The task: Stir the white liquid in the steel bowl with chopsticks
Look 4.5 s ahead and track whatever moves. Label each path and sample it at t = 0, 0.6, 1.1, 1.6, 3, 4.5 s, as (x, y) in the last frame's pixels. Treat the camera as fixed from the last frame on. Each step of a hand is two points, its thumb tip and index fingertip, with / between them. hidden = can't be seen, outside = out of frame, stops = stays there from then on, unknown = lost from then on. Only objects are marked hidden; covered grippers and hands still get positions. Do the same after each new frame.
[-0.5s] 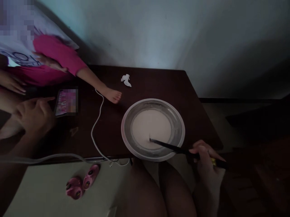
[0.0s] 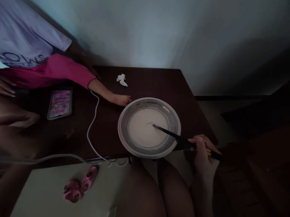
black chopsticks with gold bands: (187, 142) (175, 147) (181, 139) (179, 148) (186, 141) (172, 132)
right hand: (197, 141)/(188, 146) (189, 144)/(181, 149) (193, 141)/(183, 144) (192, 142)/(182, 148) (200, 131)/(189, 140) (187, 118)/(180, 128)

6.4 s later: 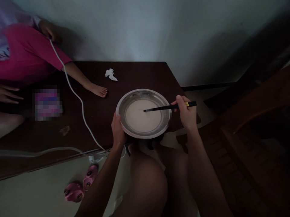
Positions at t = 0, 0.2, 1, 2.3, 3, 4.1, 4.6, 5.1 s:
black chopsticks with gold bands: (170, 107) (164, 112) (167, 106) (168, 112) (169, 112) (169, 111) (164, 107) (173, 107)

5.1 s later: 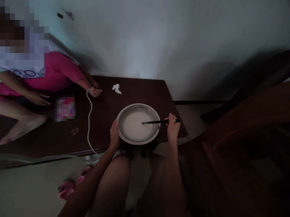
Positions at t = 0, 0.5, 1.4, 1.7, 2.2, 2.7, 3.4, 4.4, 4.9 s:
black chopsticks with gold bands: (161, 122) (156, 123) (155, 119) (151, 121) (160, 119) (157, 124) (160, 124) (162, 120) (155, 124)
right hand: (168, 113)/(163, 120) (165, 113)/(161, 121) (163, 113)/(159, 120) (162, 113)/(158, 120) (166, 113)/(161, 119) (164, 113)/(160, 121) (165, 113)/(161, 121) (168, 112)/(162, 119) (163, 113)/(159, 121)

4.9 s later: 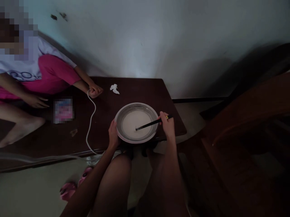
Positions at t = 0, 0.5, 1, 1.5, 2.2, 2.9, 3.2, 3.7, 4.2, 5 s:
black chopsticks with gold bands: (154, 122) (151, 118) (159, 118) (151, 121) (153, 121) (156, 121) (159, 119) (151, 121) (154, 116) (154, 117)

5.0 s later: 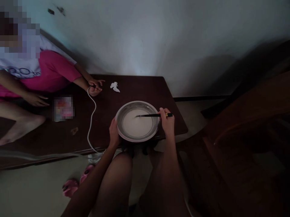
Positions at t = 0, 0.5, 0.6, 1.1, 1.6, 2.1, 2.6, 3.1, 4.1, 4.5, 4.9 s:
black chopsticks with gold bands: (155, 115) (159, 119) (154, 120) (151, 118) (159, 116) (155, 120) (152, 117) (160, 117) (151, 122) (155, 124) (151, 121)
right hand: (162, 109)/(159, 116) (165, 109)/(160, 117) (161, 109)/(158, 118) (159, 109)/(156, 116) (165, 108)/(160, 115) (162, 109)/(158, 117) (160, 110)/(157, 116) (165, 109)/(161, 116) (159, 112)/(156, 120) (162, 116)/(159, 123) (159, 113)/(155, 120)

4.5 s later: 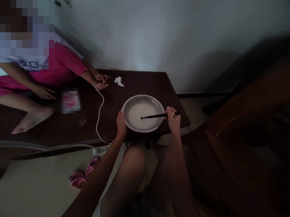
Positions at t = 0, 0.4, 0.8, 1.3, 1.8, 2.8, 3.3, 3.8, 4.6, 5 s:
black chopsticks with gold bands: (160, 116) (157, 113) (150, 101) (154, 113) (164, 113) (156, 114) (165, 112) (165, 116) stops
right hand: (168, 107)/(164, 115) (165, 105)/(160, 112) (150, 91)/(151, 99) (162, 105)/(160, 111) (170, 106)/(165, 113) (165, 107)/(162, 113) (171, 105)/(167, 112) (171, 105)/(167, 113) stops

